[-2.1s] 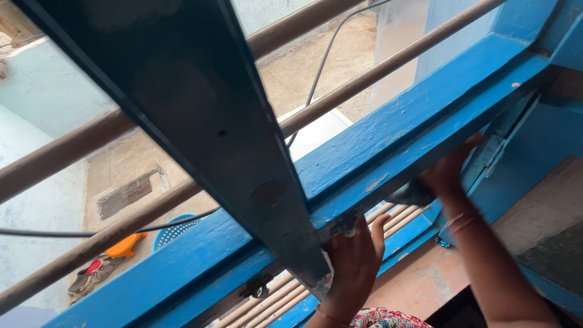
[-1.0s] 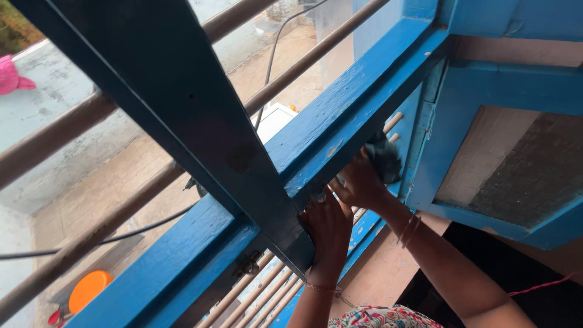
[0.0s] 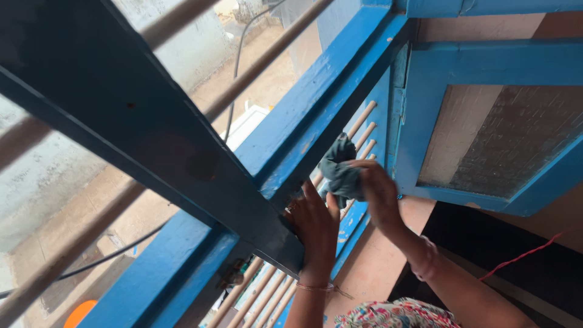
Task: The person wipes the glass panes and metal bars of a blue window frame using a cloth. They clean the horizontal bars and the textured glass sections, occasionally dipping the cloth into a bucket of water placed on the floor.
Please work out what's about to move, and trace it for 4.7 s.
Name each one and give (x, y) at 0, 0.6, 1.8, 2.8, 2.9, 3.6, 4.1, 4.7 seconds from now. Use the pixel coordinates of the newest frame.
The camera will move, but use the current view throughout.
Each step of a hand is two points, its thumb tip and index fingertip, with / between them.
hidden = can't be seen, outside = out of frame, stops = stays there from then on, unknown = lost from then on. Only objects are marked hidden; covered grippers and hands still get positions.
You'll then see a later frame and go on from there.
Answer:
dark teal cloth: (343, 169) (394, 198) (386, 165) (377, 172) (368, 184) (320, 263) (374, 209) (366, 205)
left hand: (329, 194)/(304, 178) (356, 218)/(317, 202) (388, 247)/(371, 235) (380, 251)/(355, 238) (382, 249)/(357, 235) (367, 233)/(341, 217) (365, 240)/(331, 212) (373, 251)/(348, 223)
right hand: (367, 174)/(352, 172) (396, 185)/(397, 167) (374, 170)/(374, 153) (367, 175)/(373, 177) (362, 189)/(367, 191) (332, 257)/(332, 253) (366, 167)/(371, 172) (360, 190)/(364, 187)

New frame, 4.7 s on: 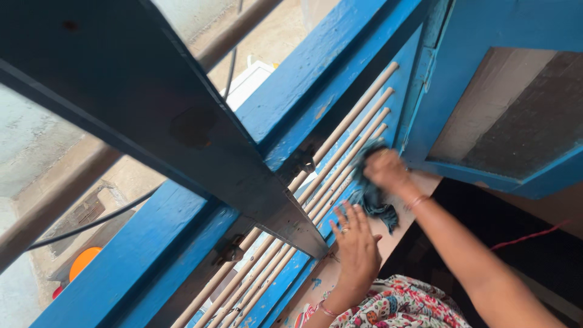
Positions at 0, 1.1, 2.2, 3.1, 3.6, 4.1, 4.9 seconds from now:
dark teal cloth: (372, 187) (380, 194) (381, 207) (392, 210) (442, 204) (436, 67) (409, 81)
left hand: (381, 234)/(356, 205) (341, 209)/(332, 190) (353, 224)/(340, 199) (354, 225)/(343, 201) (422, 205)/(396, 188) (384, 112)/(387, 72) (386, 110)/(384, 86)
right hand: (367, 172)/(371, 169) (381, 162)/(374, 151) (356, 247)/(346, 226) (390, 196)/(388, 178) (435, 178)/(447, 179) (390, 80)/(404, 54) (394, 102)/(403, 82)

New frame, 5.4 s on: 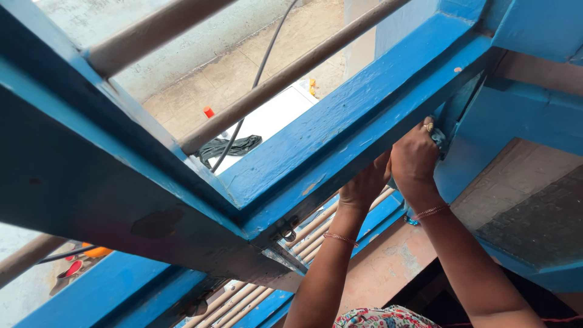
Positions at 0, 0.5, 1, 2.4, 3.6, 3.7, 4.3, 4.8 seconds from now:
dark teal cloth: (436, 138) (418, 139) (409, 176) (397, 240) (437, 155) (435, 163) (411, 197) (405, 214)
left hand: (393, 150)/(389, 130) (376, 160)/(381, 132) (377, 165)/(382, 130) (382, 162)/(384, 134) (377, 167)/(368, 160) (377, 166)/(369, 158) (373, 175)/(367, 158) (355, 232)/(345, 205)
right hand: (407, 136)/(425, 126) (396, 139)/(402, 133) (386, 137)/(391, 126) (398, 231)/(403, 211) (414, 159)/(420, 142) (413, 168)/(419, 149) (395, 201)/(396, 184) (393, 225)/(389, 208)

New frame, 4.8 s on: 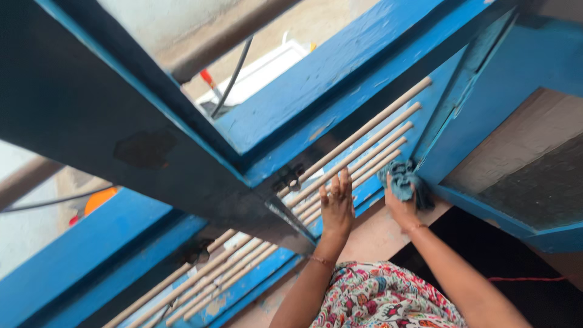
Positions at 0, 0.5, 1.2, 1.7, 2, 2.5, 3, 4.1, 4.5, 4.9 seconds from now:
dark teal cloth: (405, 180) (379, 194) (354, 210) (333, 227) (378, 199) (347, 226) (326, 275) (309, 242) (320, 264) (198, 260)
left hand: (354, 197)/(346, 169) (343, 211)/(350, 187) (314, 250)/(303, 233) (334, 252)/(319, 238) (341, 259)/(322, 242) (356, 275)/(321, 257) (322, 267)/(307, 257) outside outside outside
right hand: (392, 191)/(389, 175) (368, 209)/(368, 207) (357, 206)/(344, 200) (333, 247)/(322, 236) (385, 216)/(372, 206) (341, 247)/(330, 236) (336, 268)/(314, 259) (288, 247)/(312, 225) (316, 261)/(327, 244) (195, 272)/(194, 255)

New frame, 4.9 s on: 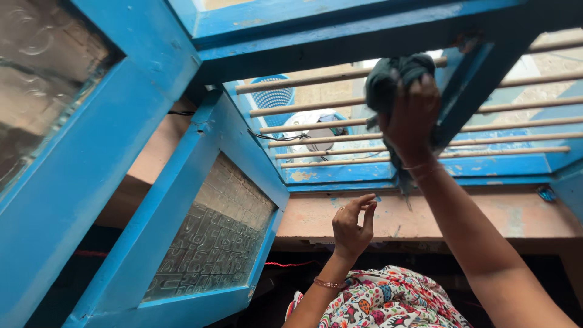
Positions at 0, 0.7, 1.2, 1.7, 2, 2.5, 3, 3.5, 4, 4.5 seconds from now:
dark teal cloth: (396, 91) (291, 118) (337, 120) (390, 136) (324, 136) (382, 129) (364, 144) (353, 152) (391, 156) (321, 167)
left hand: (374, 204)/(373, 196) (345, 191)/(342, 186) (380, 185)/(379, 177) (348, 201)/(344, 193) (361, 196)/(356, 192) (366, 197)/(363, 190) (340, 202)/(335, 195) (351, 194)/(346, 187) (353, 198)/(348, 190) (339, 208)/(333, 200)
right hand: (382, 102)/(399, 84) (289, 112)/(291, 104) (344, 107)/(341, 97) (372, 133)/(366, 118) (303, 126)/(299, 117) (397, 136)/(382, 124) (330, 147)/(321, 130) (368, 145)/(354, 131) (387, 160)/(377, 143) (317, 154)/(303, 140)

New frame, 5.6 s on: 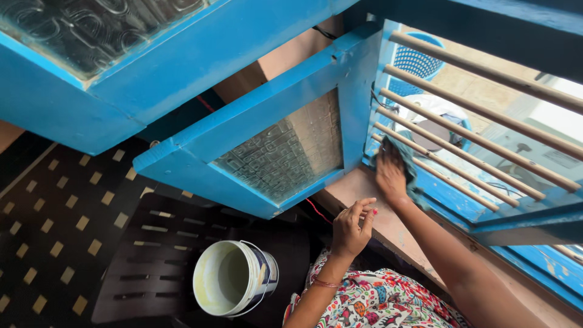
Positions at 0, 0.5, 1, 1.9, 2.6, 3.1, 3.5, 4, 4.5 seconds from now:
dark teal cloth: (401, 164) (410, 193) (410, 186) (453, 212) (422, 207) (414, 186) (402, 192) (441, 232) (440, 240)
left hand: (374, 211)/(373, 200) (384, 218)/(378, 204) (374, 220)/(367, 208) (398, 227)/(390, 211) (399, 231)/(387, 197) (379, 222)/(358, 193) (378, 223)/(357, 191) (376, 225)/(355, 192) (376, 201)/(358, 181)
right hand: (382, 163)/(382, 143) (428, 213)/(426, 200) (382, 169)/(392, 153) (443, 214)/(444, 193) (416, 202)/(433, 176) (385, 182)/(385, 159) (379, 169)/(367, 150) (440, 225)/(428, 204) (446, 219)/(447, 208)

